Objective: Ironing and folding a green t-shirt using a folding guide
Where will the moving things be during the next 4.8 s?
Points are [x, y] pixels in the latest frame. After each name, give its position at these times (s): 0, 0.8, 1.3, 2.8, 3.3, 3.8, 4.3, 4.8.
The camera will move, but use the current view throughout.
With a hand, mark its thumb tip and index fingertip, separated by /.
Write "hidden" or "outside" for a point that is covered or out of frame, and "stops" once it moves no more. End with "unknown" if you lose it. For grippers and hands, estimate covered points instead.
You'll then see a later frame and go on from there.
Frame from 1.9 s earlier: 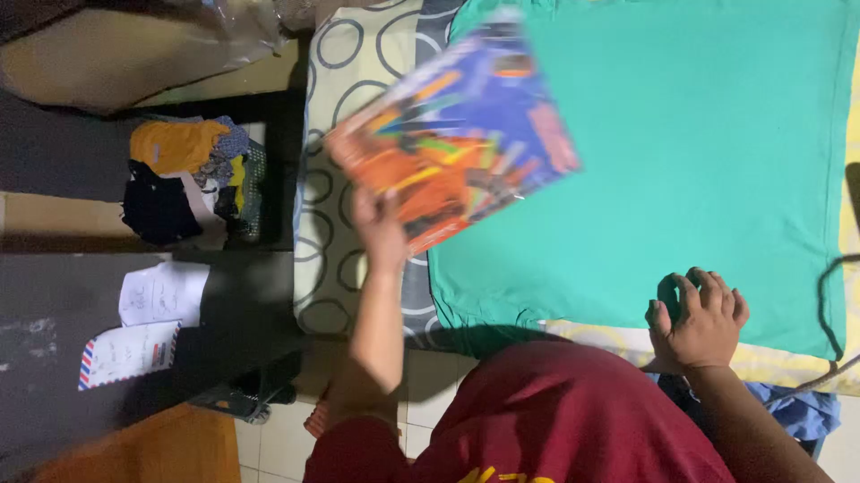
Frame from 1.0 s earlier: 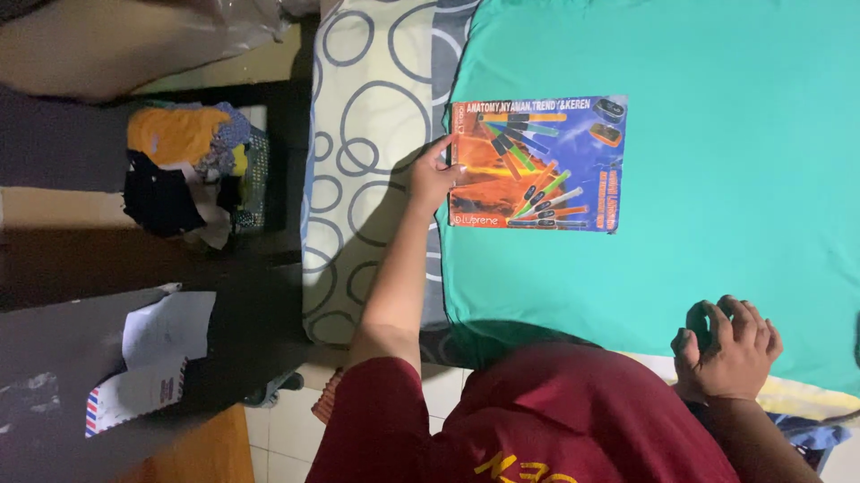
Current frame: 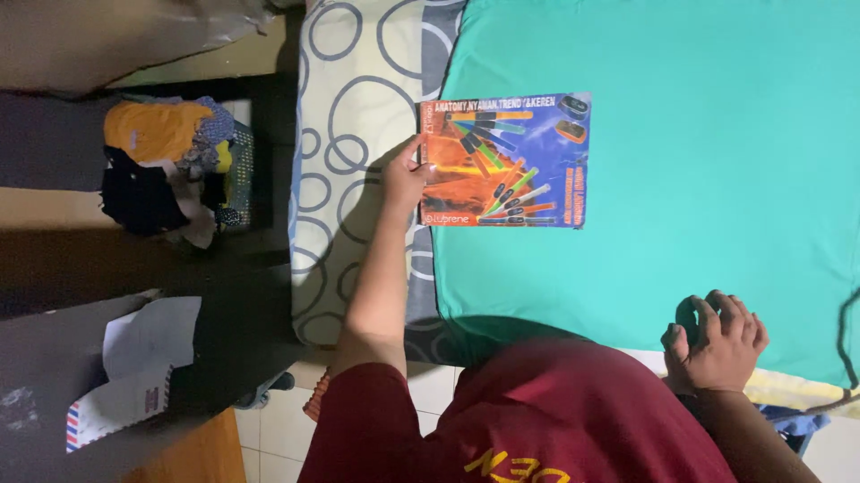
orange and blue printed cardboard folding guide: [504, 161] [499, 165] [514, 136] stops
green t-shirt: [652, 174] [652, 174] [652, 174] [650, 156] [647, 160] [659, 162] [662, 159] [650, 150]
left hand: [429, 172]/[422, 135] [421, 174]/[418, 140] [393, 202]/[393, 202] [427, 173]/[425, 157] [454, 191]/[441, 177] [445, 173]/[437, 163] [453, 171]/[445, 153] [444, 187]/[426, 161]
right hand: [675, 323]/[693, 298] [675, 328]/[696, 301] [671, 368]/[692, 317] [786, 214]/[786, 199] unknown

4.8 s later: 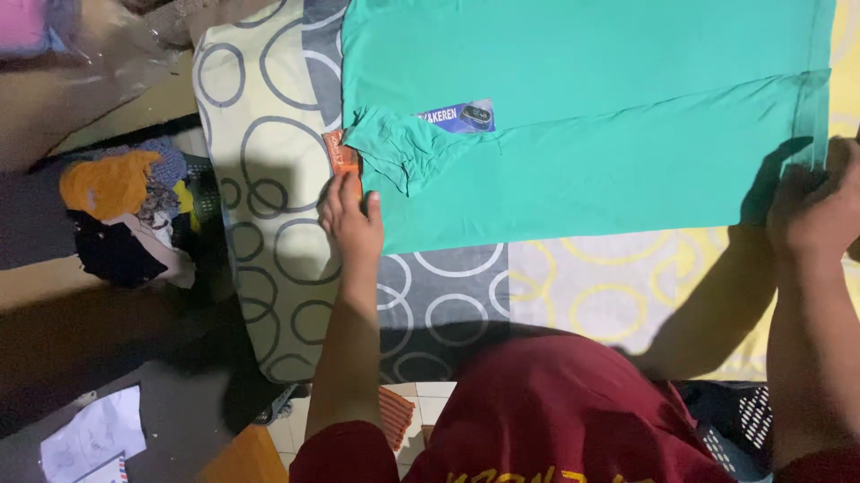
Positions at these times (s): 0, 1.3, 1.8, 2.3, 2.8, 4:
corded clothes iron: hidden [806, 162] [525, 201] [597, 182] [737, 169] [750, 148]
left hand: [375, 195]/[349, 173] [386, 222]/[378, 202] stops
right hand: [808, 174]/[824, 149] [794, 207]/[808, 185] [517, 196]/[540, 189] [599, 173]/[620, 168] [760, 151]/[775, 145] [791, 112]/[794, 119]

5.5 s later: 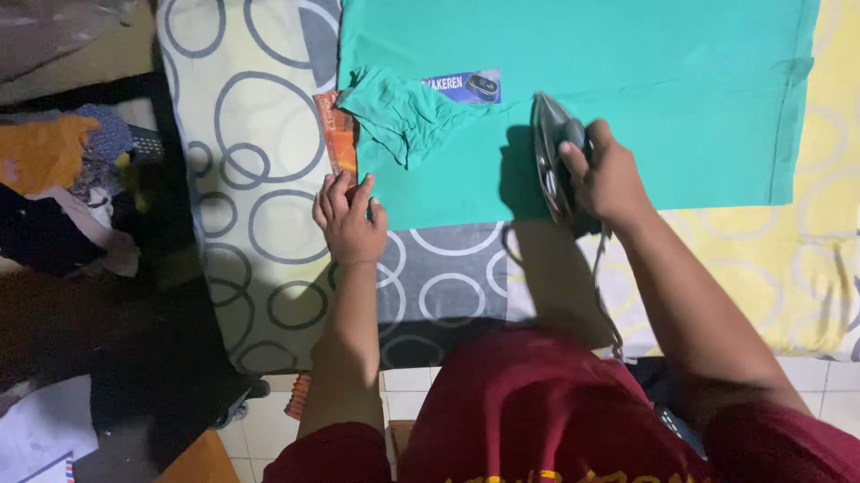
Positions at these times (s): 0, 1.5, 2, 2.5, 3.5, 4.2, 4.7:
corded clothes iron: [567, 164] [405, 174] [412, 226] [509, 156] [613, 177] [792, 126] [794, 119]
left hand: [373, 197]/[373, 176] [340, 209]/[337, 176] [346, 201]/[342, 176] [366, 205]/[359, 179] [363, 206]/[371, 182] stops
right hand: [565, 151]/[584, 146] [420, 185]/[417, 167] [415, 242]/[425, 237] [520, 170]/[530, 145] [618, 189]/[633, 175] [822, 97]/[846, 95] [503, 173]/[492, 165]

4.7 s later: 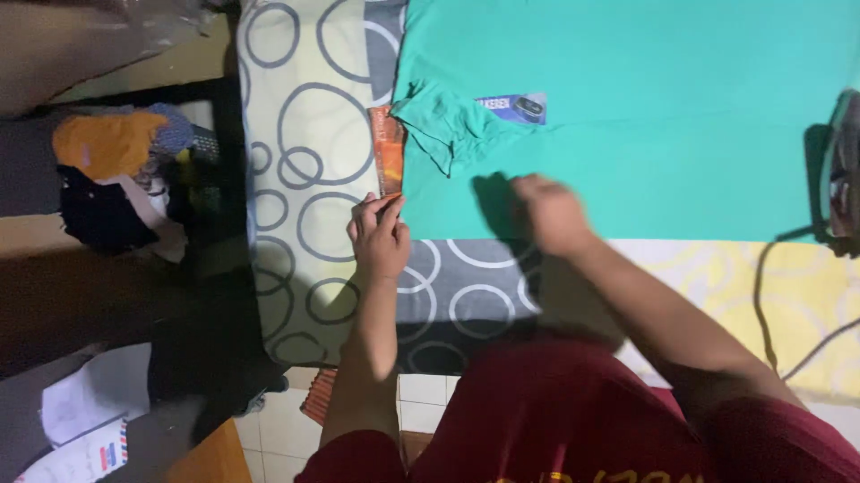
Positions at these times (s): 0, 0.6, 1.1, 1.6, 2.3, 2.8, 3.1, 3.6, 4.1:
left hand: [399, 219]/[408, 197] [398, 218]/[404, 199] [453, 171]/[421, 139] [477, 175]/[422, 135] [470, 180]/[470, 168] [443, 174]/[436, 156] [429, 194]/[430, 171] [424, 219]/[416, 192] [426, 205]/[429, 155]
right hand: [538, 198]/[528, 190] [466, 171]/[487, 148] [510, 173]/[514, 158] [522, 150]/[525, 146] [527, 136]/[531, 136] [533, 144]/[540, 144] [540, 155]/[547, 147] [511, 201]/[521, 193] [531, 198]/[518, 177]

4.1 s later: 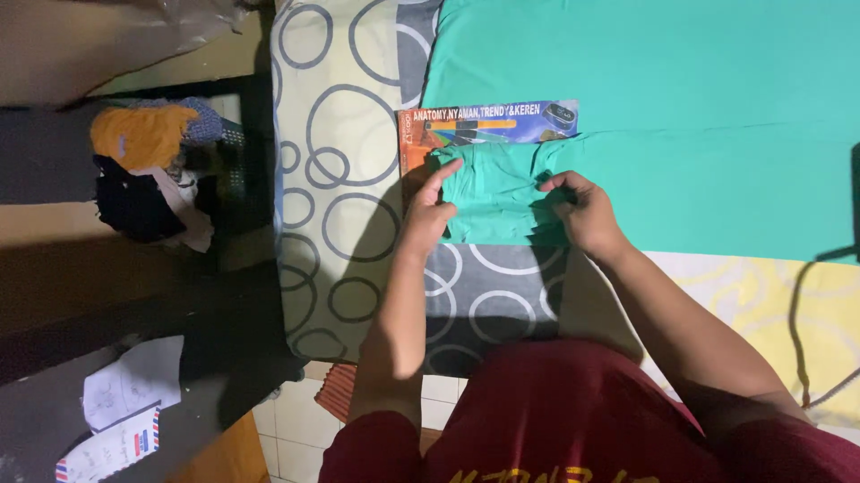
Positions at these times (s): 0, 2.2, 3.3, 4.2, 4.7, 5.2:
corded clothes iron: hidden [644, 173] [499, 173] [502, 178] [503, 202] [531, 158]
left hand: [452, 210]/[457, 161] [458, 190]/[424, 148] [427, 195]/[422, 185] [427, 167]/[445, 149] [423, 162]/[442, 151] [457, 195]/[438, 139]
right hand: [557, 209]/[546, 187] [653, 194]/[696, 171] [505, 168]/[513, 177] [504, 168]/[511, 171] [513, 209]/[524, 216] [547, 147]/[554, 147]

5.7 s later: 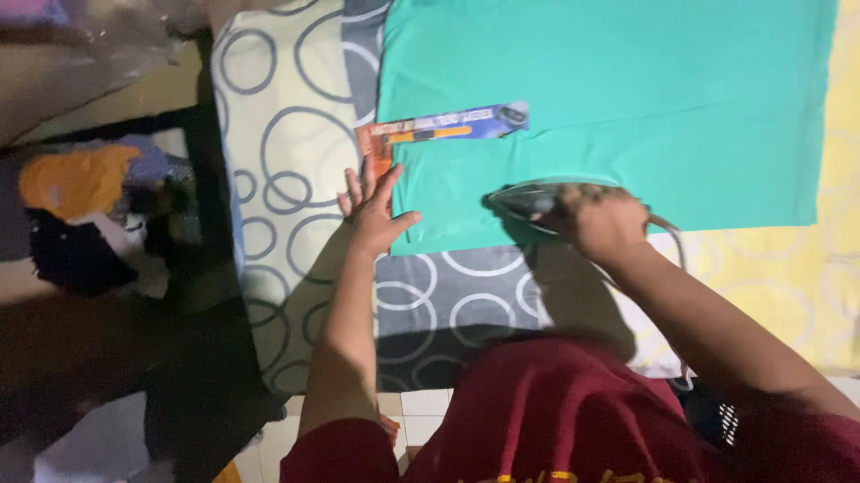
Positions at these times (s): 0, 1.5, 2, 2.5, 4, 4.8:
green t-shirt: [605, 121] [620, 115] [634, 116] [636, 156] [614, 162] [608, 160]
left hand: [421, 219]/[400, 165] [399, 20]/[391, 25] [401, 9]/[400, 9] [426, 196]/[425, 186] [433, 202]/[433, 195] [427, 164]/[423, 155]

